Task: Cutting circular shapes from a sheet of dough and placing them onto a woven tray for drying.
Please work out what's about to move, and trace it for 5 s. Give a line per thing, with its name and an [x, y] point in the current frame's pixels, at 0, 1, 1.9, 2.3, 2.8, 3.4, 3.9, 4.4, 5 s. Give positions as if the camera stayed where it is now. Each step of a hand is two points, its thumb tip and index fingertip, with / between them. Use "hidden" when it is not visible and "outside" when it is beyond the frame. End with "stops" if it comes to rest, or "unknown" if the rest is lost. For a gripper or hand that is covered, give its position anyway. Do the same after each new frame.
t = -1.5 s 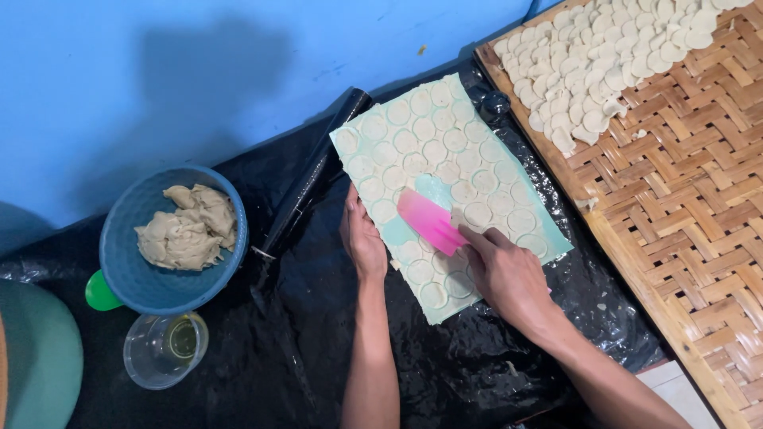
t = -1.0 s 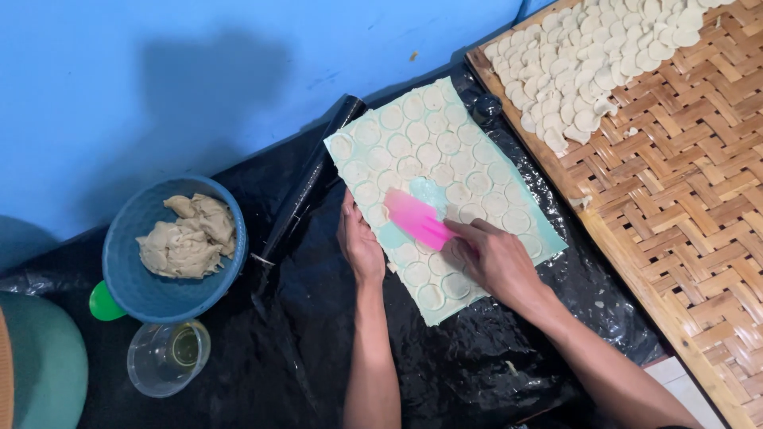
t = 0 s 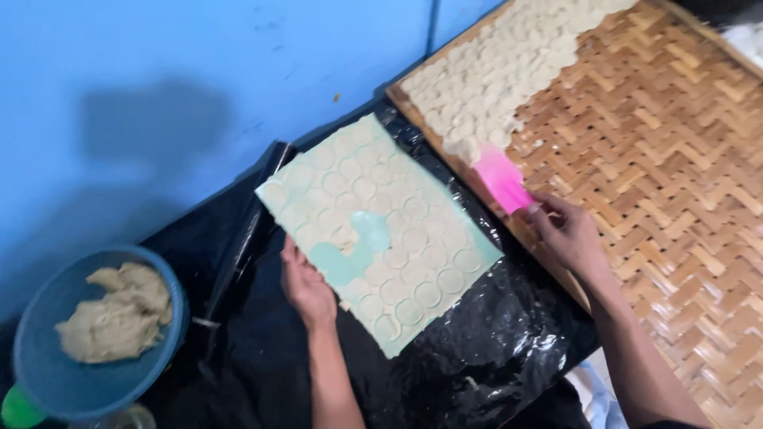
pink plastic spatula: [507, 185] [556, 127] [431, 244] [411, 233] [426, 233] [429, 236] [419, 231] [391, 234] [421, 253]
right hand: [528, 210]/[526, 199] [572, 161]/[573, 140] [466, 263]/[454, 242] [449, 247]/[431, 230] [466, 243]/[445, 225] [459, 245]/[449, 228] [449, 240]/[444, 224] [423, 245]/[415, 231] [453, 261]/[447, 245]

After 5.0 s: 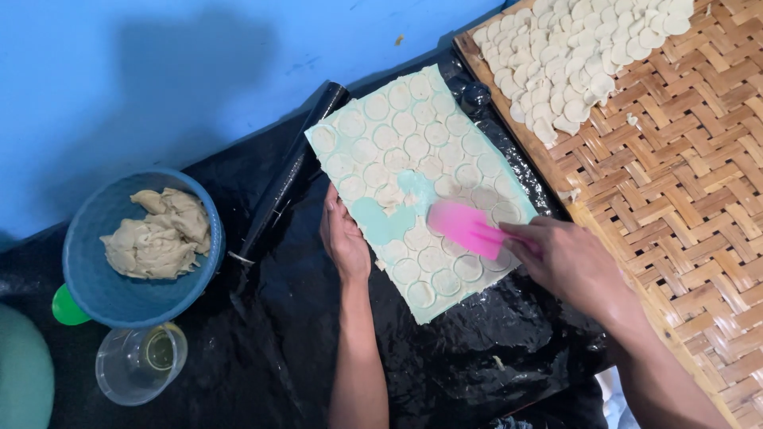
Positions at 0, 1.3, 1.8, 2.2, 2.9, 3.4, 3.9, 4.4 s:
pink plastic spatula: [473, 231] [471, 215] [465, 243] [464, 250] [479, 223] [636, 131] [657, 108] [518, 217]
round dough piece: [417, 238] [417, 238] [417, 238] [417, 238] [436, 202] [605, 95] [611, 85] [611, 85]
right hand: [509, 246]/[503, 228] [506, 233]/[502, 215] [498, 257]/[493, 241] [497, 263]/[489, 244] [515, 244]/[510, 233] [657, 168]/[664, 153] [672, 141]/[677, 120] [560, 235]/[554, 216]

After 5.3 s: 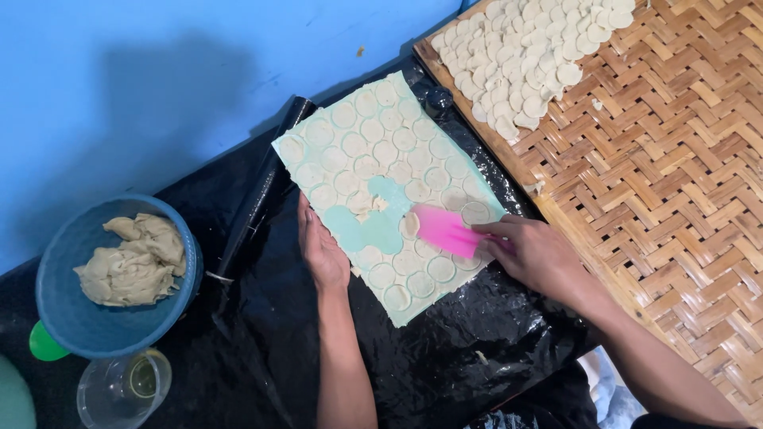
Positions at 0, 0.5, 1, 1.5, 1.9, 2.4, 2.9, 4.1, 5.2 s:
pink plastic spatula: [453, 234] [496, 186] [631, 97] [632, 82] [626, 85] [634, 80] [636, 131] [438, 185] [434, 180]
green mat with scored dough sheet: [391, 198] [399, 200] [401, 199] [399, 193] [396, 190] [406, 194] [450, 166] [463, 184] [468, 187]
round dough piece: [410, 224] [456, 165] [609, 63] [609, 51] [602, 51] [603, 57] [602, 64] stops
left hand: [307, 212]/[308, 180] [341, 223]/[328, 184] [357, 226]/[341, 189] [357, 227]/[347, 193] [349, 226]/[344, 200] [355, 227]/[352, 202] [383, 191]/[384, 162] [369, 186]/[396, 168] [372, 186]/[403, 174]
right hand: [485, 243]/[476, 227] [529, 213]/[525, 195] [652, 123]/[659, 111] [652, 113]/[649, 91] [650, 118]/[652, 96] [660, 114]/[649, 88] [661, 172]/[666, 145] [472, 210]/[464, 186] [467, 204]/[458, 181]

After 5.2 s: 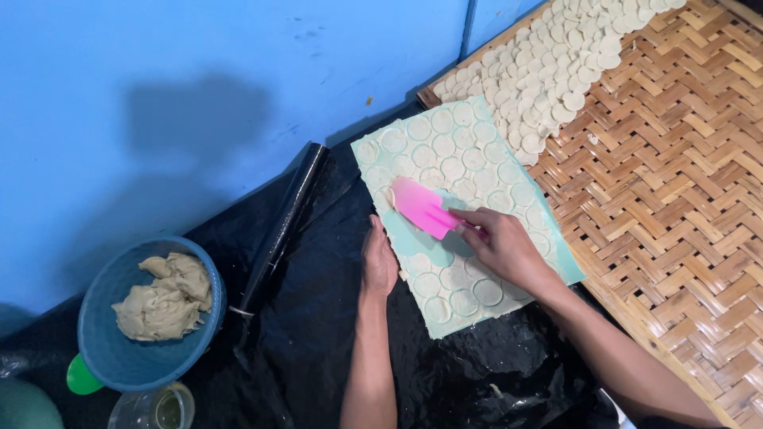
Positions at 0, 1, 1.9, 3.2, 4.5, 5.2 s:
pink plastic spatula: [428, 211] [491, 209] [425, 185] [421, 221] [407, 206] [437, 177]
right hand: [461, 231]/[451, 211] [533, 233]/[513, 221] [454, 205]/[453, 184] [462, 242]/[458, 222] [440, 232]/[443, 217] [468, 212]/[460, 198]

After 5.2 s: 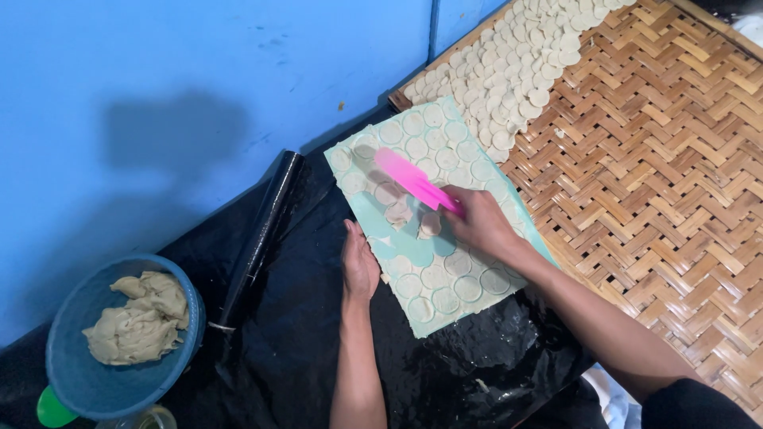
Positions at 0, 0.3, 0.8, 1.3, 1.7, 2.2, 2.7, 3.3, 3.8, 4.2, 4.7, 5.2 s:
pink plastic spatula: [414, 181] [380, 203] [379, 211] [387, 204] [404, 205] [403, 200] [415, 195] [398, 204] [441, 183] [532, 112] [555, 51] [546, 57]
left hand: [345, 223]/[376, 203] [346, 223]/[379, 206] [346, 223]/[377, 203] [348, 223]/[377, 205] [347, 223]/[375, 203] [373, 227]/[382, 204] [408, 237]/[375, 206] [404, 231]/[401, 225] [398, 229]/[396, 226] [396, 231]/[396, 229] [385, 226]/[384, 224] [380, 224]/[383, 214]
right hand: [447, 213]/[438, 200] [407, 230]/[409, 221] [416, 233]/[414, 208] [422, 227]/[422, 218] [440, 221]/[432, 205] [438, 226]/[437, 211] [442, 220]/[438, 211] [424, 229]/[428, 224] [460, 214]/[455, 208] [541, 141]/[542, 135] [557, 82]/[564, 78] [552, 85]/[553, 81]

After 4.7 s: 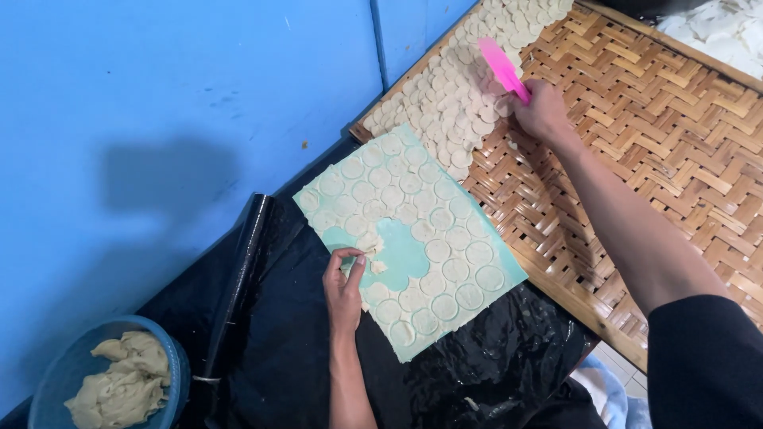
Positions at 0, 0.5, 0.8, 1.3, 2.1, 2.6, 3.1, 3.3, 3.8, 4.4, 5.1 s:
pink plastic spatula: [504, 72] [496, 78] [501, 90] [443, 215] [446, 221] [445, 228] [451, 228] [446, 217] [444, 225] [441, 224] [407, 251]
crumpled dough round: hidden hidden hidden [404, 218] [404, 218] [404, 218] [404, 218] [404, 218] [405, 220] [400, 217] [369, 244]
left hand: [363, 258]/[362, 256] [357, 257]/[360, 247] [340, 256]/[309, 232] [321, 262]/[332, 234] [324, 264]/[334, 236] [326, 264]/[334, 236] [324, 265]/[333, 236] [326, 265]/[333, 236] [324, 265]/[334, 236] [326, 265]/[330, 237] [373, 263]/[370, 262]
right hand: [511, 99]/[517, 95] [506, 103]/[507, 98] [500, 114]/[520, 127] [467, 230]/[473, 220] [469, 227]/[475, 220] [473, 229]/[468, 221] [482, 236]/[477, 225] [475, 226]/[470, 215] [472, 228]/[467, 216] [472, 227]/[467, 225] [439, 259]/[429, 255]

